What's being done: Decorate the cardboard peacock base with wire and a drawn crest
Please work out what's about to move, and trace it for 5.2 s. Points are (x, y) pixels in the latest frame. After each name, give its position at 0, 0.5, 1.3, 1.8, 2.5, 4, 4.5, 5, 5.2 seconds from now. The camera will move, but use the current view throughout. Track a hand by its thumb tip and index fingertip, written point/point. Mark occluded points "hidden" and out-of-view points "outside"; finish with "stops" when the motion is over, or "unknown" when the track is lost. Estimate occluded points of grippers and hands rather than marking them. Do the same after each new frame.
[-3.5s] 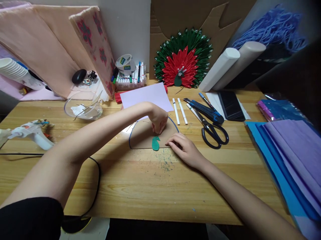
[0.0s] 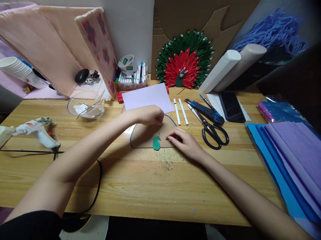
left hand: (158, 124)/(159, 126) (148, 124)/(148, 127) stops
right hand: (169, 137)/(167, 139) (157, 132)/(158, 132) (159, 135)/(158, 136) (160, 135)/(158, 135) (161, 133)/(159, 137) (158, 130)/(158, 131) (159, 134)/(161, 132) (159, 133)/(159, 132) (159, 136)/(158, 135)

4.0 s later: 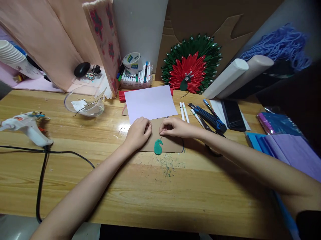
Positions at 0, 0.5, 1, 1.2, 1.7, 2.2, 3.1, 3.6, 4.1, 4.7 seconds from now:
left hand: (150, 126)/(151, 128) (150, 126)/(151, 128) (150, 126)/(151, 128) (150, 126)/(150, 128) (150, 126)/(150, 128) (150, 126)/(150, 128) (150, 126)/(151, 128) (149, 127)/(150, 128) (148, 126)/(149, 129) (136, 145)/(134, 146)
right hand: (161, 134)/(161, 134) (161, 137)/(163, 135) (162, 136)/(161, 135) (162, 140)/(160, 138) (162, 137)/(161, 138) (163, 138)/(162, 139) (166, 135)/(164, 136) (167, 142)/(160, 138) (166, 143)/(158, 139) (168, 140)/(164, 136)

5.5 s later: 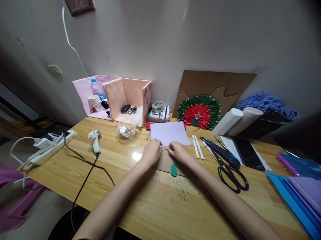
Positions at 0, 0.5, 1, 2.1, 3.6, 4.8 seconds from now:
black-handled scissors: (227, 171) (227, 171) (227, 171) (227, 171) (227, 163) (211, 169)
thin brown wire: (164, 147) (174, 141) (155, 148) (159, 146) (194, 136) (202, 147)
left hand: (160, 148)/(160, 148) (168, 138)/(168, 139) (145, 150)/(144, 147) (156, 148)/(155, 146) (197, 136)/(192, 138) (204, 146)/(200, 150)
right hand: (170, 149)/(169, 151) (181, 142)/(180, 143) (186, 144)/(183, 144) (193, 142)/(193, 145) (224, 159)/(218, 160) (220, 170)/(204, 178)

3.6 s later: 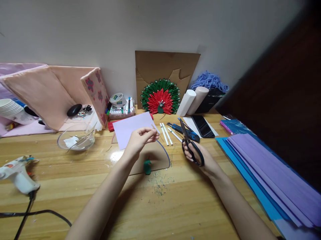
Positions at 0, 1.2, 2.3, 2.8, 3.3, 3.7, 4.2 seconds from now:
black-handled scissors: (190, 147) (178, 160) (175, 162) (174, 163) (172, 163) stops
thin brown wire: (156, 131) (167, 139) (161, 136) stops
left hand: (159, 130)/(156, 132) (168, 137)/(166, 141) (164, 133)/(162, 137) stops
right hand: (187, 144)/(183, 145) (185, 160)/(174, 169) (179, 162)/(173, 171) (179, 163)/(172, 172) (174, 165)/(170, 171) (172, 166)/(169, 171) (171, 165)/(169, 170)

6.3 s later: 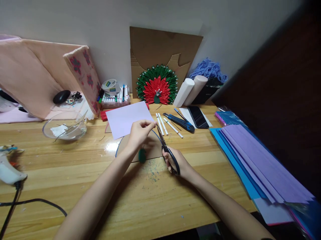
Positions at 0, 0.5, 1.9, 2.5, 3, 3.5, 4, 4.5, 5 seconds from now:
black-handled scissors: (166, 150) (166, 147) (181, 136) (189, 130) (176, 135) (177, 140) (169, 148) stops
thin brown wire: (157, 125) (162, 131) (136, 118) (143, 121) (127, 125) (148, 120) (163, 130) stops
left hand: (159, 122)/(156, 127) (164, 130)/(161, 136) (133, 119)/(133, 118) (138, 119)/(141, 119) (123, 130)/(123, 132) (150, 124)/(147, 128) (163, 129)/(162, 135) (162, 129)/(159, 129) (162, 129)/(161, 129)
right hand: (163, 152)/(163, 157) (165, 149)/(162, 155) (180, 138)/(183, 141) (188, 134)/(191, 136) (176, 138)/(178, 138) (180, 135)/(169, 143) (173, 147)/(162, 152) (174, 145)/(161, 151) (171, 147)/(161, 152)

